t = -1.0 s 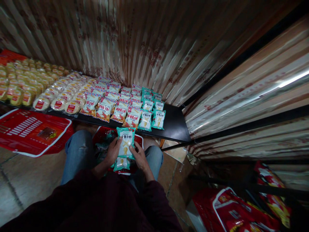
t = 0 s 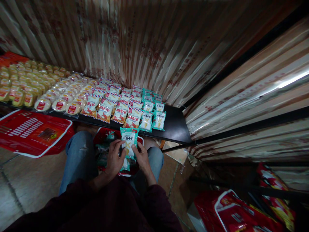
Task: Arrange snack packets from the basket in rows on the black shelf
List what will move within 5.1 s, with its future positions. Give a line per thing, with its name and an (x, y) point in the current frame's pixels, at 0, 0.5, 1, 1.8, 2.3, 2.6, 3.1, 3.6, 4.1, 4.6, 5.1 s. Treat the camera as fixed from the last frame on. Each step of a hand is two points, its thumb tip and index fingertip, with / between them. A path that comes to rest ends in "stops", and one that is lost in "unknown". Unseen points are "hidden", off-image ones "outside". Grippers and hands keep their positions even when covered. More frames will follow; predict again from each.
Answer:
teal and white snack packet: (129, 142) (126, 145) (123, 144) (128, 144) (132, 146) (133, 146) (140, 146) (144, 144) (150, 145) (155, 145) (167, 140)
left hand: (124, 148)/(125, 142) (122, 148)/(122, 143) (123, 146)/(124, 143) (128, 149)/(128, 143) (132, 148)/(132, 144) (134, 147)/(134, 145) (139, 147)/(139, 145) (144, 147)/(144, 143) (145, 149)/(146, 143) (149, 154)/(150, 144) (161, 150)/(163, 140)
right hand: (133, 146)/(131, 141) (132, 146)/(129, 142) (129, 149)/(126, 143) (138, 147)/(138, 141) (139, 147)/(137, 143) (142, 147)/(140, 144) (151, 149)/(149, 144) (150, 152)/(150, 145) (149, 152)/(153, 143) (158, 149)/(157, 143) unknown

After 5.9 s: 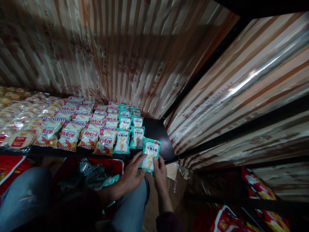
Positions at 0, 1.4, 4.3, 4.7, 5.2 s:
teal and white snack packet: (150, 155) (157, 128) (147, 119) stops
left hand: (142, 170)/(147, 155) (156, 140)/(154, 130) (152, 150)/(156, 139) (133, 164)/(138, 153) (123, 163)/(129, 155)
right hand: (155, 158)/(154, 154) (162, 134)/(160, 133) (150, 133)/(152, 129) (134, 138)/(141, 130) (136, 138)/(142, 131)

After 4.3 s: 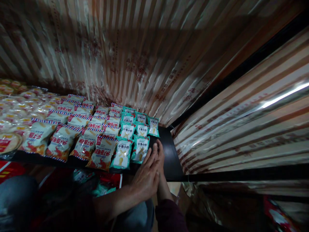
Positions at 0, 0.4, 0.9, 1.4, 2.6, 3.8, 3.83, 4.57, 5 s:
left hand: (157, 174)/(163, 159) (132, 188)/(139, 172) (119, 185)/(128, 174) (110, 182)/(120, 173) (97, 175)/(101, 160) (104, 168)/(110, 155) (104, 168)/(110, 155) (107, 166)/(109, 153) (108, 165)/(111, 153)
right hand: (155, 146)/(158, 140) (135, 150)/(145, 141) (137, 150)/(146, 142) (137, 152)/(146, 143) (119, 161)/(123, 149) (115, 159)/(117, 147) (115, 158)/(116, 147) (107, 153)/(109, 142) (118, 152)/(120, 142)

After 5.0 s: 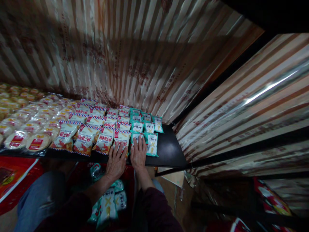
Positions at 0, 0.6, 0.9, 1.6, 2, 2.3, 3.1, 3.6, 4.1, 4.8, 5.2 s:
teal and white snack packet: (108, 207) (108, 207) (108, 207) (108, 207) (108, 207) (108, 207) (109, 205) (108, 207) (108, 206) (113, 206) (115, 205)
left hand: (126, 158)/(127, 147) (126, 158)/(128, 147) (127, 158)/(128, 147) (124, 159)/(127, 147) (103, 186)/(110, 173) (99, 192)/(102, 186) (108, 214)/(109, 190) (108, 214)/(110, 192) (108, 212)/(109, 192) (114, 210)/(115, 191) (101, 167)/(108, 158)
right hand: (134, 147)/(134, 138) (134, 147)/(135, 139) (134, 147)/(134, 139) (127, 162)/(127, 150) (111, 191)/(111, 179) (110, 192)/(110, 184) (115, 188)/(111, 189) (111, 194)/(112, 188) (111, 198)/(111, 190) (118, 193)/(115, 188) (122, 167)/(118, 161)

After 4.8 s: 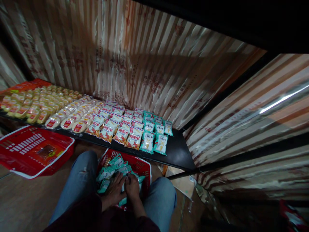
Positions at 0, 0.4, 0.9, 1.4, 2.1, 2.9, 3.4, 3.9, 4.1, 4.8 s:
left hand: (125, 192)/(126, 178) (119, 152)/(124, 146) (123, 142)/(125, 135) (124, 139)/(126, 134) (124, 138)/(126, 133) (124, 140)/(127, 134) (125, 140)/(126, 133) (126, 140)/(127, 133) (125, 140)/(127, 133) (115, 135)/(115, 127)
right hand: (129, 179)/(127, 175) (135, 155)/(132, 150) (129, 123)/(126, 122) (128, 121)/(126, 122) (132, 118)/(132, 116) (131, 142)/(132, 134) (131, 142)/(132, 133) (128, 150)/(128, 141) (127, 157)/(126, 149) (126, 162)/(124, 153)

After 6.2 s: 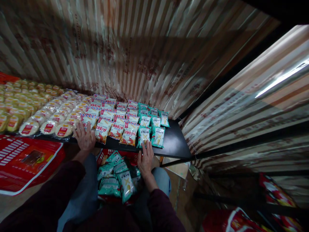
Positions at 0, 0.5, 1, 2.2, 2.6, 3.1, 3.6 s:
left hand: (94, 131)/(89, 122) (107, 142)/(106, 132) (117, 141)/(119, 133) (116, 138)/(116, 128) (116, 138)/(116, 128) (115, 138)/(116, 128) (116, 139)/(118, 130)
right hand: (142, 152)/(141, 144) (134, 154)/(133, 145) (126, 142)/(126, 133) (117, 124)/(118, 119) (125, 131)/(127, 123) (127, 142)/(128, 133) (129, 140)/(129, 131)

